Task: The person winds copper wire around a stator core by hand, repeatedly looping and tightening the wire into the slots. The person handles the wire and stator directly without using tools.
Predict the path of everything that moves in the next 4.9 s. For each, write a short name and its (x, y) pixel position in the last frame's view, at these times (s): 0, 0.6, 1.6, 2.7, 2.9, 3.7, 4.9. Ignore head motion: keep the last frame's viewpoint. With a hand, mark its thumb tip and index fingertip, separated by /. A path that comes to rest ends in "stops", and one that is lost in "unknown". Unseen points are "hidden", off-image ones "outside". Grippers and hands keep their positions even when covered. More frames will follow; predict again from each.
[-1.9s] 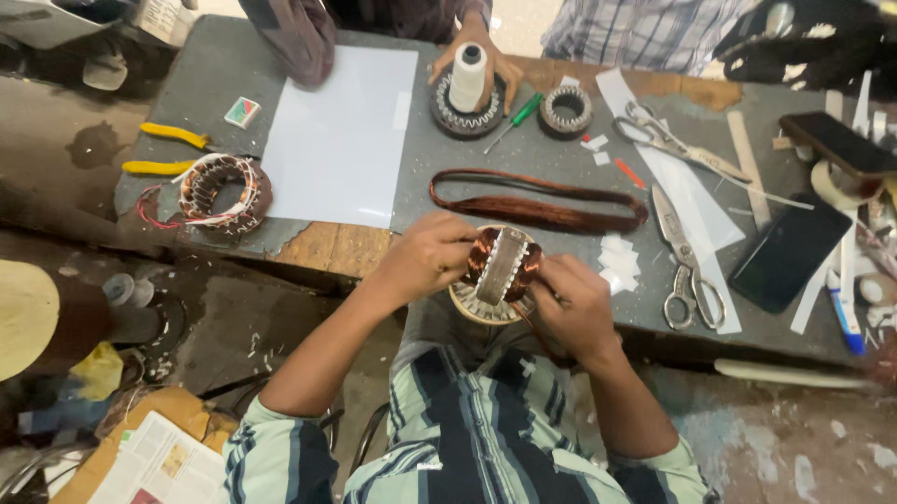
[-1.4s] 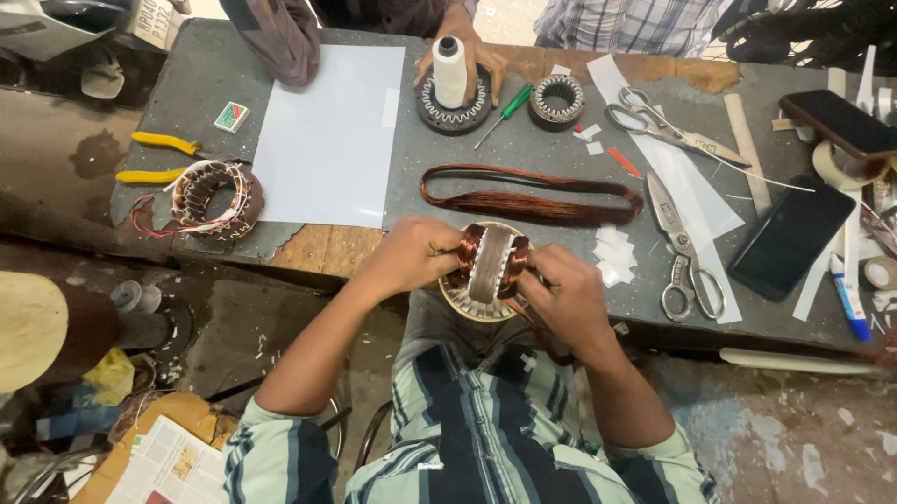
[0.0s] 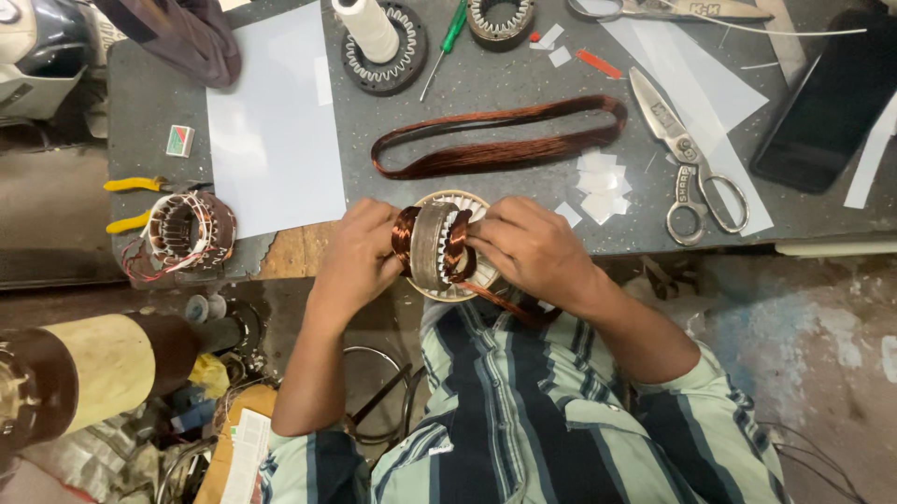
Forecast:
copper wire coil with tied loop: (512, 305) (514, 306) (512, 311) (532, 290) stops
small white insulation paper piece: hidden hidden hidden hidden (606, 237) (509, 331) (520, 310)
left hand: (403, 250)/(408, 236) (406, 230)/(410, 224) (413, 239)/(427, 190) (381, 260)/(381, 238) (428, 338)/(430, 324) (463, 345)/(457, 336) (511, 314)/(518, 305)
right hand: (475, 245)/(478, 233) (473, 237)/(474, 228) (468, 236)/(460, 205) (591, 212)/(571, 192) (615, 246)/(606, 222) (531, 332)/(523, 322) (533, 313)/(531, 307)

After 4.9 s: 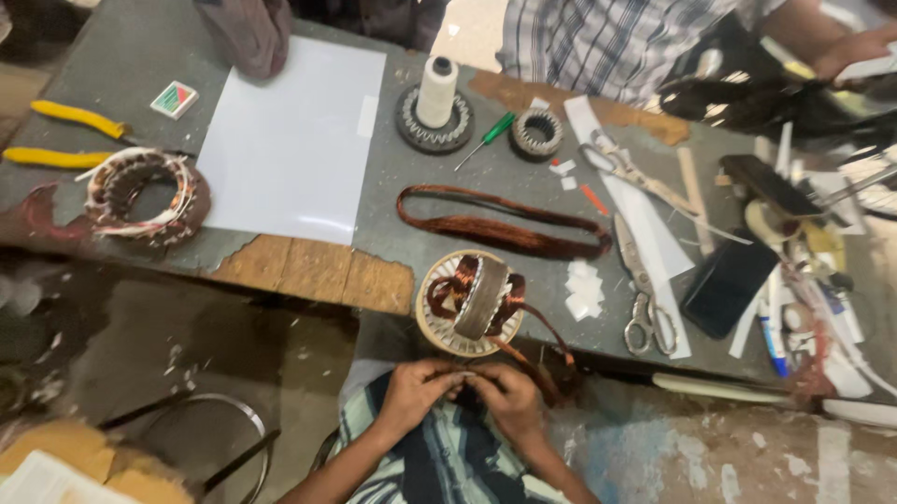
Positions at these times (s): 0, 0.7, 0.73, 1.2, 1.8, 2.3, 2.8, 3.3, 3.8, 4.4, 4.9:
stator core with copper windings: (479, 297) (479, 297) (479, 297) (478, 283) (463, 291) (463, 297) (460, 299) (461, 301) (472, 304) stops
copper wire coil with tied loop: (540, 350) (540, 350) (540, 350) (527, 357) (520, 367) (520, 373) (538, 346) (540, 349) (545, 369) (545, 375) (543, 377)
small white insulation paper piece: (464, 374) (587, 312) (555, 298) hidden hidden hidden hidden hidden hidden hidden hidden
left hand: (456, 376)/(462, 369) (359, 267)/(358, 257) (385, 261)/(385, 250) (426, 274)/(434, 257) (439, 271)/(436, 263) (426, 320)/(445, 292) (442, 336)/(448, 296) (433, 316)/(445, 298) (441, 327)/(450, 296) (445, 322)/(455, 296) (444, 314)/(448, 299)
right hand: (476, 380)/(475, 374) (595, 323)/(598, 317) (574, 312)/(578, 304) (497, 293)/(502, 287) (491, 289)/(504, 282) (489, 334)/(490, 315) (496, 317)/(487, 302) (491, 326)/(488, 302) (465, 340)/(491, 305) stops

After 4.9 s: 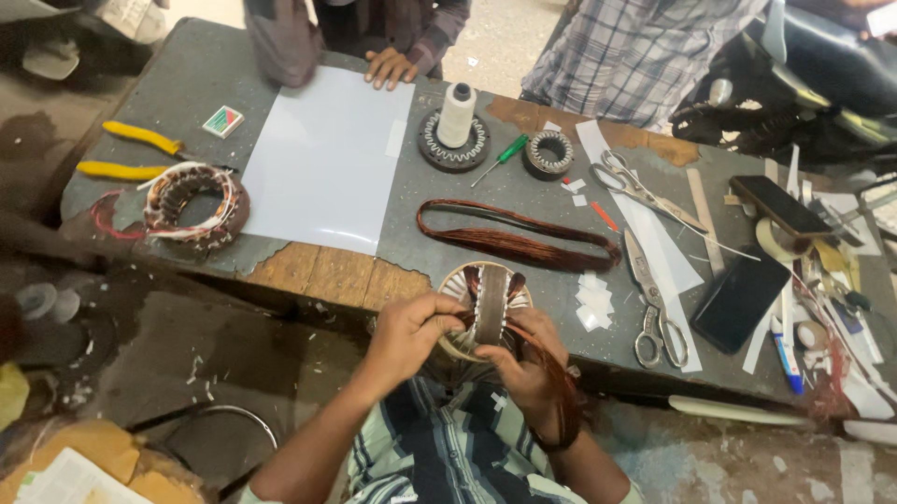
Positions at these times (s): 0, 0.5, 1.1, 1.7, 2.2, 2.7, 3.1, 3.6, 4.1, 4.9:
copper wire coil with tied loop: (552, 378) (545, 395) (537, 392) (534, 396) (547, 386) (554, 390) (554, 390) (555, 389) (557, 389) (534, 379)
left hand: (457, 321)/(462, 306) (459, 339)/(463, 320) (457, 334)/(455, 315) (451, 339)/(448, 300) (441, 337)/(450, 320) (458, 335)/(457, 324) (463, 341)/(461, 325) (454, 337)/(457, 323) (448, 353)/(451, 288) (453, 341)/(456, 277)
right hand: (476, 350)/(502, 317) (481, 349)/(490, 336) (471, 352)/(489, 325) (468, 356)/(493, 325) (503, 351)/(500, 331) (496, 349)/(509, 343) (496, 348)/(506, 346) (499, 347)/(508, 348) (501, 343)/(510, 341) (570, 364)/(564, 335)

